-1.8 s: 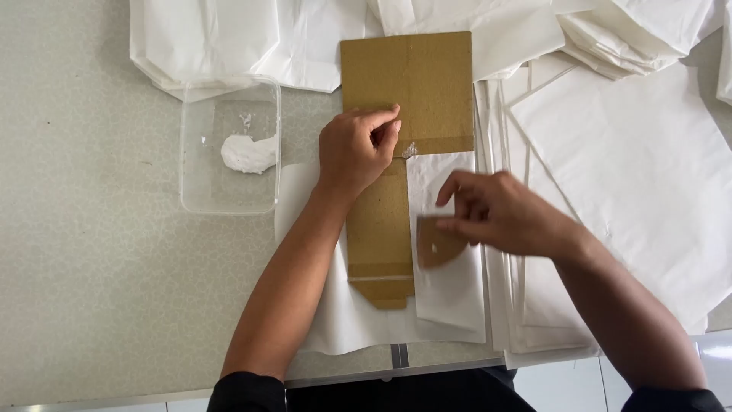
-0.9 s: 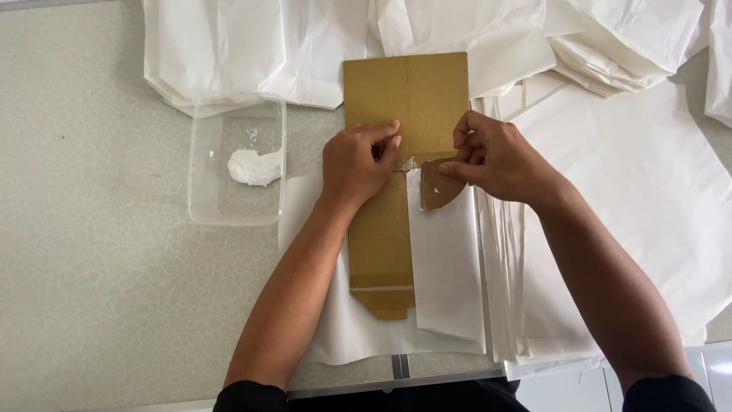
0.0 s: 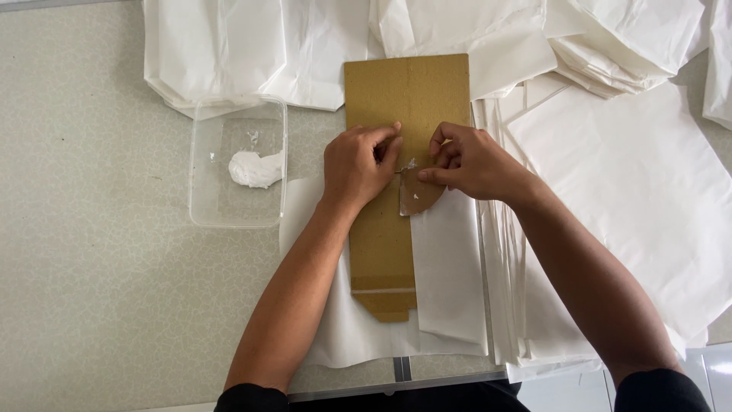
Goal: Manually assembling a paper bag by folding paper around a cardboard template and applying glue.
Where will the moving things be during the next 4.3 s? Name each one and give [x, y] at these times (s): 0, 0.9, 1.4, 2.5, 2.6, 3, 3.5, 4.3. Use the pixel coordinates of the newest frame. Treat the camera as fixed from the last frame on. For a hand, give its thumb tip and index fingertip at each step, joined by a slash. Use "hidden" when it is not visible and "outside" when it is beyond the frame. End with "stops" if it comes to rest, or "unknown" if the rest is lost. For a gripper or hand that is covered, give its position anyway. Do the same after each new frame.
small brown cardboard glue spreader: [419, 191] [436, 191] [427, 231] [440, 227] [443, 232] [436, 237] [433, 243] [430, 262]
right hand: [427, 177]/[436, 159] [445, 179]/[458, 160] [431, 223]/[441, 199] [465, 225]/[457, 232] [446, 246]/[447, 235] [452, 238]/[447, 253] [438, 244]/[437, 225] [434, 268]/[436, 250]

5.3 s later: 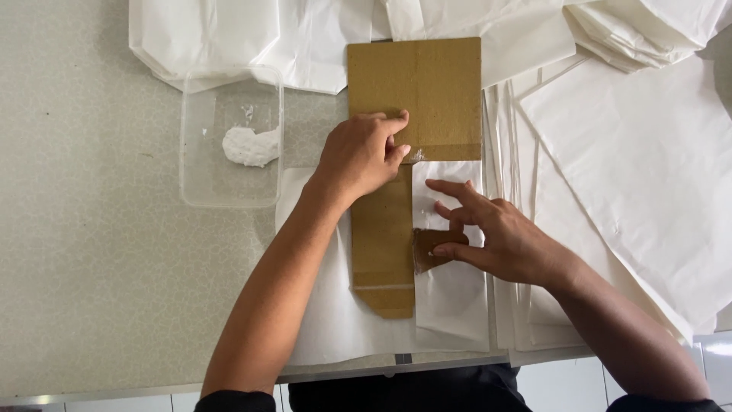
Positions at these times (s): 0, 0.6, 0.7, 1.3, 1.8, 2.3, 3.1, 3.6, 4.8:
small brown cardboard glue spreader: [436, 247] [444, 223] [448, 227] [447, 194] [449, 180] [456, 230] [461, 234] [453, 191] [439, 141]
large brown cardboard template: [415, 147] [421, 136] [419, 143] [422, 101] [418, 97] [416, 99] stops
white paper sheet: [422, 275] [428, 253] [434, 257] [447, 228] [446, 218] [435, 210] stops
left hand: [400, 149]/[408, 125] [406, 129]/[342, 71] [395, 118]/[328, 67] [379, 67]/[350, 49] [414, 184]/[407, 125] [422, 193]/[412, 123] [411, 180]/[411, 126] [400, 158]/[397, 161] [398, 155]/[400, 147]
right hand: [438, 253]/[432, 189] [449, 225]/[437, 162] [452, 228]/[441, 165] [449, 198]/[444, 135] [455, 178]/[454, 152] [464, 224]/[464, 213] [465, 232]/[470, 218] [461, 185]/[463, 169] [446, 134]/[454, 119]

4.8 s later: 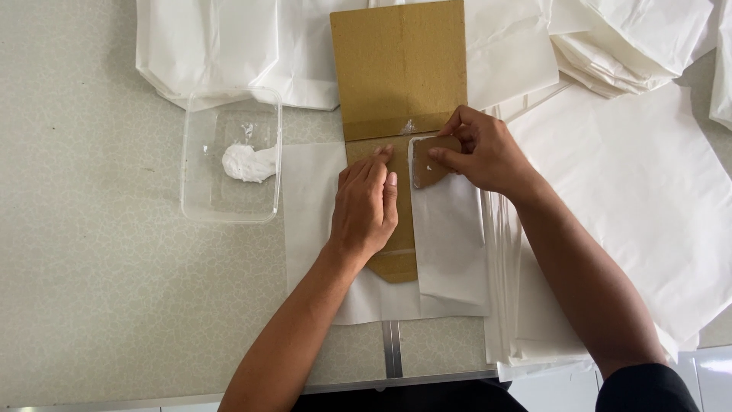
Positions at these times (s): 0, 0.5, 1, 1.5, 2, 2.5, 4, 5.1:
small brown cardboard glue spreader: [432, 160] [440, 138] [449, 261] [435, 280] [447, 294] [437, 293] [436, 211] [432, 173]
left hand: [392, 173]/[394, 165] [395, 174]/[393, 169] [404, 146]/[395, 148] [401, 149]/[394, 148] [399, 148]/[393, 150] [399, 149]/[393, 150] [395, 148]/[393, 152] [393, 143]/[391, 155]
right hand: [438, 154]/[446, 139] [444, 134]/[458, 105] [452, 253]/[458, 245] [438, 274]/[445, 272] [451, 288]/[453, 279] [438, 286]/[445, 277] [456, 219]/[454, 228] [441, 168]/[437, 151]

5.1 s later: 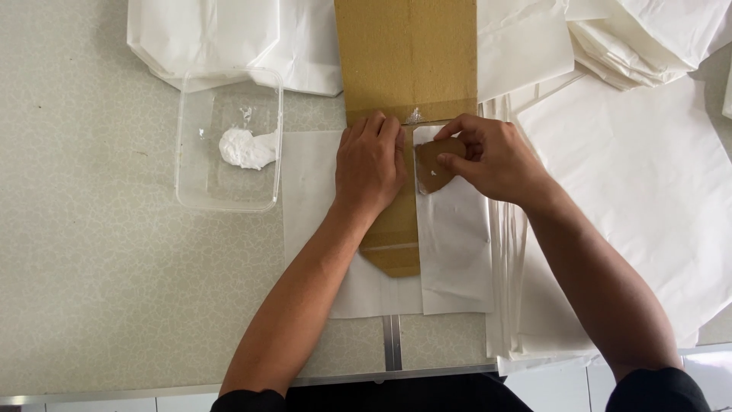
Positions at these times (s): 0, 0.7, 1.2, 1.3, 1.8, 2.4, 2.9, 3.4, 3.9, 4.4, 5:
small brown cardboard glue spreader: [437, 164] [431, 149] [451, 189] [450, 190] [457, 195] [451, 225] [432, 279] [448, 249] [431, 255] [427, 277] [445, 249]
right hand: [447, 159]/[443, 141] [440, 140]/[436, 123] [459, 187]/[461, 170] [452, 192]/[460, 173] [465, 213]/[472, 213] [467, 237]/[461, 243] [442, 302]/[452, 309] [469, 278]/[458, 269] [434, 265]/[443, 270] [432, 287]/[443, 292] [436, 260]/[443, 261]

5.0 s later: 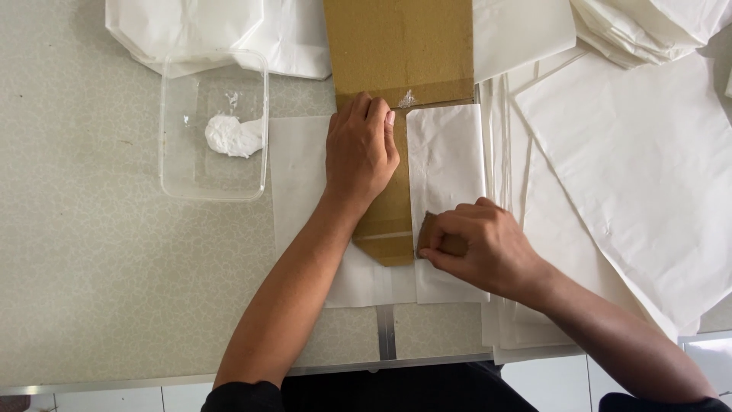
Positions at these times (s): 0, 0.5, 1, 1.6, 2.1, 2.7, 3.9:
small brown cardboard glue spreader: [438, 237] [415, 293] [429, 170] [419, 93] [421, 89] [421, 173] [432, 210]
right hand: [429, 248]/[436, 249] [420, 308]/[436, 313] [416, 190]/[430, 185] [399, 115]/[418, 108] [403, 110]/[422, 106] [417, 197]/[427, 190] [427, 229]/[417, 177]

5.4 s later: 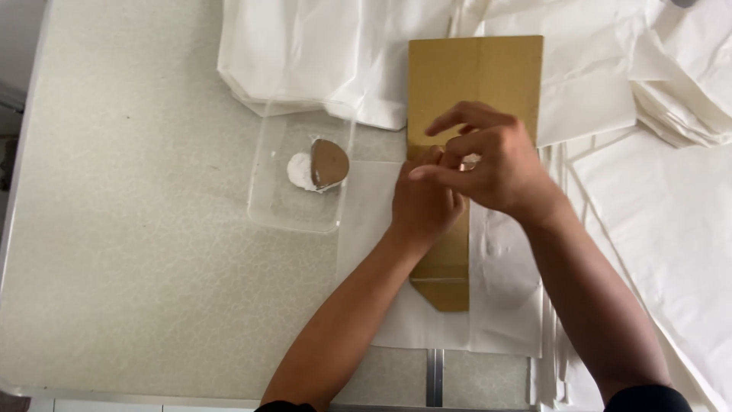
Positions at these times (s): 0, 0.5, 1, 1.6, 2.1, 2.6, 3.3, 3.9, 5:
white paper sheet: [475, 254] [475, 254] [475, 254] [491, 269] [491, 276] [492, 275] [485, 279] [482, 278] [475, 280]
clear plastic glue container: [300, 166] [300, 166] [281, 165] [279, 167] stops
left hand: [457, 179]/[456, 171] [426, 165]/[423, 156] [395, 194]/[377, 166] [390, 197]/[372, 161] [447, 185]/[444, 163] [441, 191]/[446, 166] [442, 190]/[444, 185] [444, 184]/[438, 181] [444, 193]/[443, 188]
right hand: [421, 171]/[449, 178] [494, 168]/[505, 141] [455, 199]/[457, 169] [525, 167]/[528, 135] [510, 181]/[542, 133] [510, 178]/[518, 158] [500, 187]/[500, 187] [504, 200]/[501, 202] [481, 194]/[481, 188]

